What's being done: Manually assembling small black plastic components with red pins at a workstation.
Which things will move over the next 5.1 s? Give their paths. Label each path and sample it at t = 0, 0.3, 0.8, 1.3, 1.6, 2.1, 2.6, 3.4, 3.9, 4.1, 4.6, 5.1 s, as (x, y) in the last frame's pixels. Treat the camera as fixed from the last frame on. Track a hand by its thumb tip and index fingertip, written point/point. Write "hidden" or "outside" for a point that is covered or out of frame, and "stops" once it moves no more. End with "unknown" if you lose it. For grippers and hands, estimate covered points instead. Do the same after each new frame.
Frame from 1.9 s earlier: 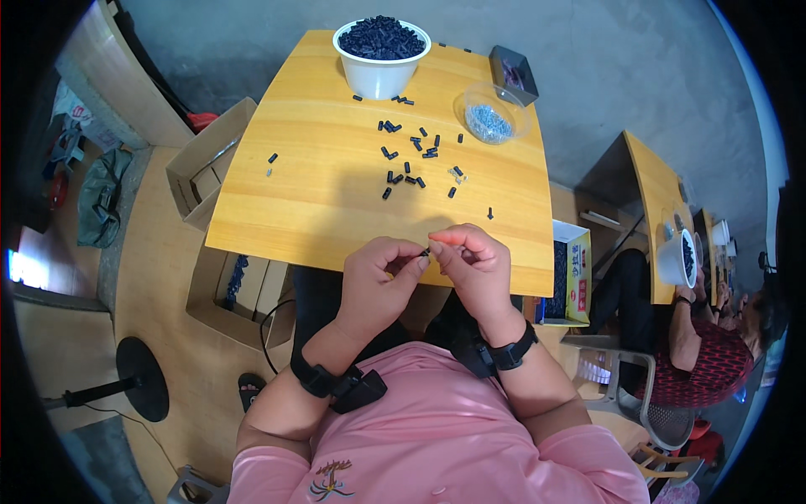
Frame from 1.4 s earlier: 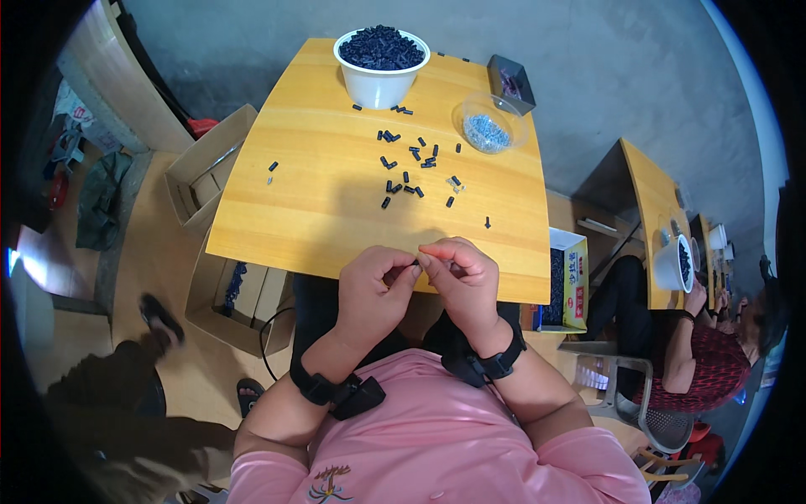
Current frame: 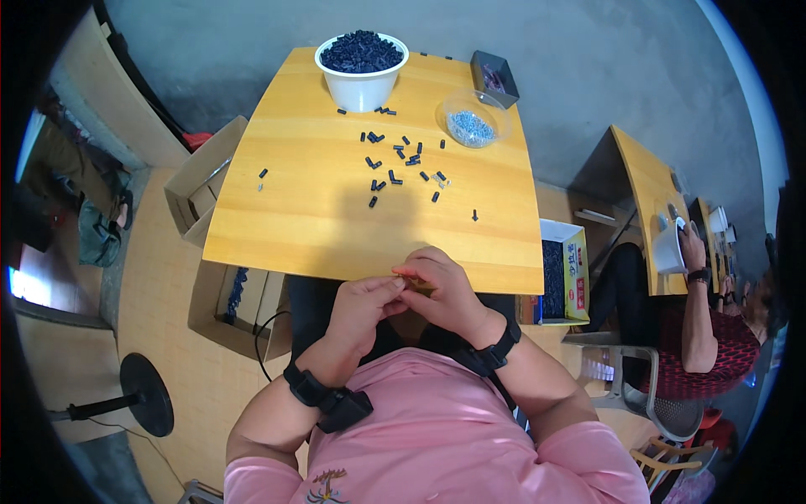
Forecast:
small black plastic component: (436, 197) (436, 197) (436, 197) (436, 197) (436, 197) (436, 197) (436, 197) hidden hidden hidden (402, 247) (411, 254)
left hand: (398, 278)/(408, 280) (395, 294)/(402, 299) (395, 290)/(402, 293) (396, 286)/(404, 289) (349, 283)/(359, 286) (228, 320)/(232, 316) (229, 257)/(226, 250) (397, 239)/(402, 238) (386, 237)/(392, 240) (390, 246)/(394, 241) (402, 254)/(404, 242) (412, 263)/(413, 251)
right hand: (404, 291)/(401, 268) (402, 300)/(405, 279) (403, 297)/(409, 285) (404, 294)/(408, 282) (397, 294)/(406, 280) (399, 286)/(410, 281) (442, 204)/(447, 207) (405, 248)/(406, 244) (456, 187)/(460, 185) (449, 188)/(451, 186) (428, 222)/(428, 224) (418, 252)/(417, 249)

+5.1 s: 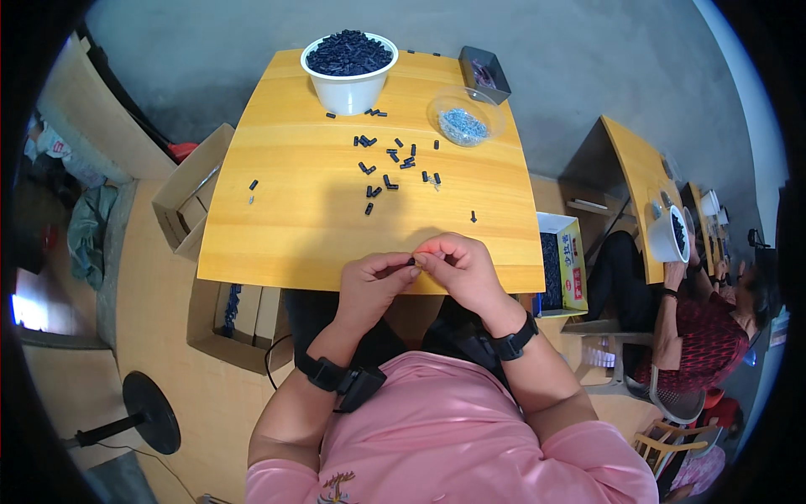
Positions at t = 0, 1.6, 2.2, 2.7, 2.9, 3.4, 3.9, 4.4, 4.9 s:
small black plastic component: (412, 261) hidden hidden (350, 232) (348, 232) (346, 232) (372, 220) (365, 217) (368, 213)
small black plastic component: (407, 165) (407, 165) (407, 165) (407, 165) (407, 165) (403, 168) (381, 238) (388, 246) (416, 244)
left hand: (413, 270)/(413, 257) (395, 271)/(403, 272) (343, 225)/(349, 223) (344, 234)/(351, 232) (344, 236)/(350, 232) (344, 236)/(349, 232) (373, 224)/(371, 221) (369, 222)/(366, 218) (372, 218)/(367, 211)
right hand: (419, 259)/(418, 256) (407, 285)/(404, 265) (433, 261)/(432, 245) (430, 171)/(431, 168) (423, 168)/(423, 166) (418, 173)/(421, 170) (394, 246)/(395, 238) (392, 252)/(391, 245) (419, 245)/(420, 240)

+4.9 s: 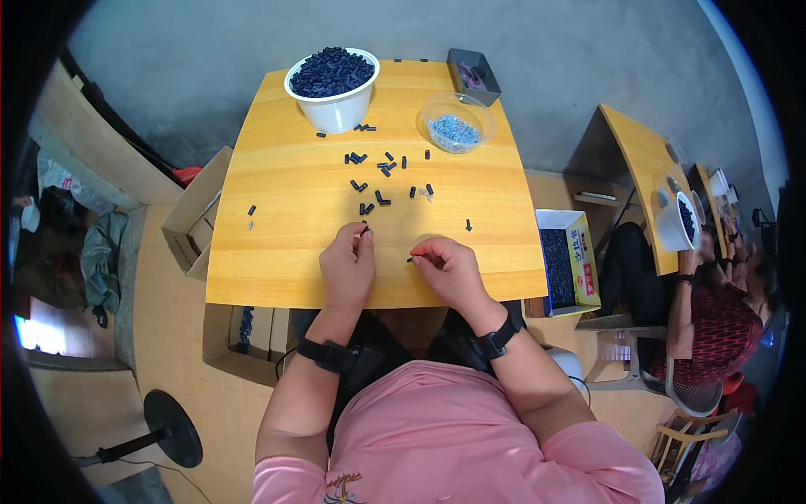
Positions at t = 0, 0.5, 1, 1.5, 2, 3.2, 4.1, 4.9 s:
small black plastic component: (365, 228) (379, 239) (390, 222) (398, 203) (408, 188) stops
small black plastic component: (411, 258) (409, 256) (400, 272) (399, 282) (395, 286) (390, 283) hidden (390, 315)
small yellow hand tool: hidden hidden hidden hidden hidden (419, 297) hidden (401, 311)
left hand: (368, 234)/(364, 227) (375, 263)/(376, 256) (395, 282)/(398, 272) (400, 289)/(406, 281) (394, 289)/(402, 285) (386, 282)/(399, 284) (390, 316)/(400, 320) (388, 312)/(397, 312)
right hand: (417, 258)/(418, 252) (414, 258)/(412, 251) (415, 270)/(409, 260) (417, 276)/(409, 269) (410, 283)/(401, 272) (395, 298)/(389, 268) (399, 330)/(405, 321) (395, 316)/(404, 304)

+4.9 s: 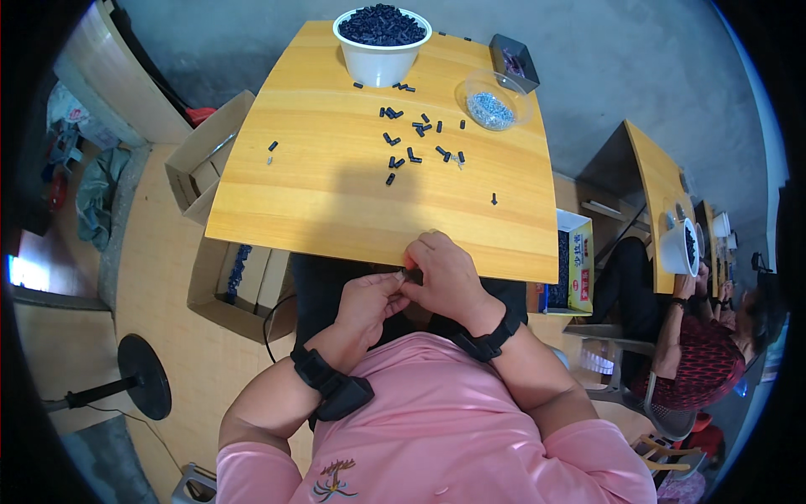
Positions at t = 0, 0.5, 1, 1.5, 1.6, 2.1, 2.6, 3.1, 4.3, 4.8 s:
small black plastic component: (416, 160) (416, 160) (416, 160) (416, 160) (416, 160) (416, 160) (416, 160) (413, 179) (421, 239) (428, 235)
small yellow hand tool: (414, 273) (420, 275) hidden hidden hidden hidden hidden hidden (430, 256) (448, 258)
left hand: (398, 274)/(406, 276) (399, 274)/(409, 274) (370, 265)/(381, 268) (213, 282)/(222, 279) (222, 281)/(225, 279) (298, 227)/(300, 215) (367, 220)/(371, 210) (374, 224)/(375, 214) (397, 234)/(409, 232) (400, 226)/(419, 232)
right hand: (408, 278)/(419, 266) (413, 280)/(422, 273) (407, 280)/(423, 269) (414, 268)/(425, 263) (412, 267)/(425, 263) (400, 268)/(414, 265) (426, 174)/(427, 171) (421, 188)/(424, 188) (413, 249)/(418, 231) (427, 248)/(428, 228)

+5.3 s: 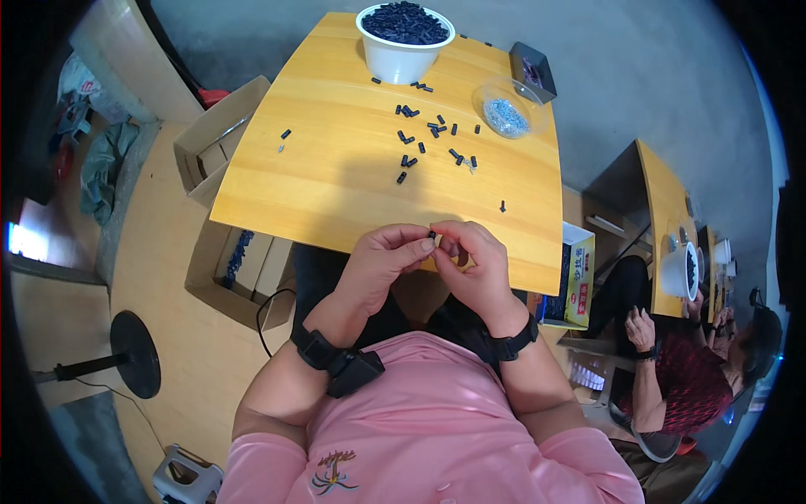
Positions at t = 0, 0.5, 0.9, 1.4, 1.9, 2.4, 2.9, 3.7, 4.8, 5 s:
small black plastic component: (432, 236) (428, 241) (434, 236) (418, 223) (413, 222) (414, 223) (428, 235) (441, 265) hidden hidden
small yellow hand tool: (455, 256) (461, 258) (462, 257) hidden hidden hidden hidden hidden (437, 259) (440, 249)
left hand: (425, 240)/(431, 233) (414, 226)/(430, 237) (429, 241)/(433, 239) (415, 228)/(421, 227) (412, 229)/(416, 226) (412, 229)/(417, 225) (425, 243)/(427, 236) (436, 272)/(436, 267) (421, 247)/(428, 249) (419, 237)/(426, 241)
right hand: (439, 252)/(438, 230) (434, 254)/(433, 232) (439, 253)/(439, 232) (478, 201)/(481, 200) (476, 181)/(477, 182) (476, 187)/(476, 187) (447, 234)/(451, 232) (454, 274)/(452, 264) (426, 258)/(431, 238) (426, 248)/(431, 230)

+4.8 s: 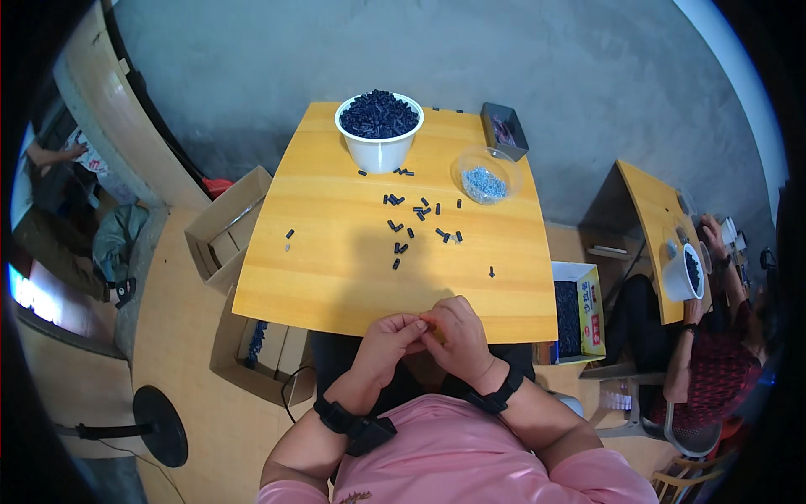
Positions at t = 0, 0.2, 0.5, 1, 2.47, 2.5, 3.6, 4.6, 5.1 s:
small black plastic component: hidden hidden (428, 291) (443, 289) (449, 280) stops
small yellow hand tool: (436, 331) (438, 323) (440, 297) hidden (509, 210) (504, 191) hidden hidden hidden
left hand: (421, 322)/(429, 323) (418, 314)/(425, 316) (410, 297)/(411, 292) (411, 268)/(394, 229) (350, 149)/(330, 134) (351, 135)/(333, 123) (385, 107)/(369, 102) (378, 95)/(372, 106) (373, 95)/(370, 101)
right hand: (426, 332)/(428, 314) (425, 323)/(427, 308) (430, 299)/(435, 287) (442, 295)/(448, 284) (483, 225)/(478, 201) (474, 203)/(471, 180) (383, 131)/(375, 112) (375, 116)/(378, 109) (382, 98)/(372, 106)

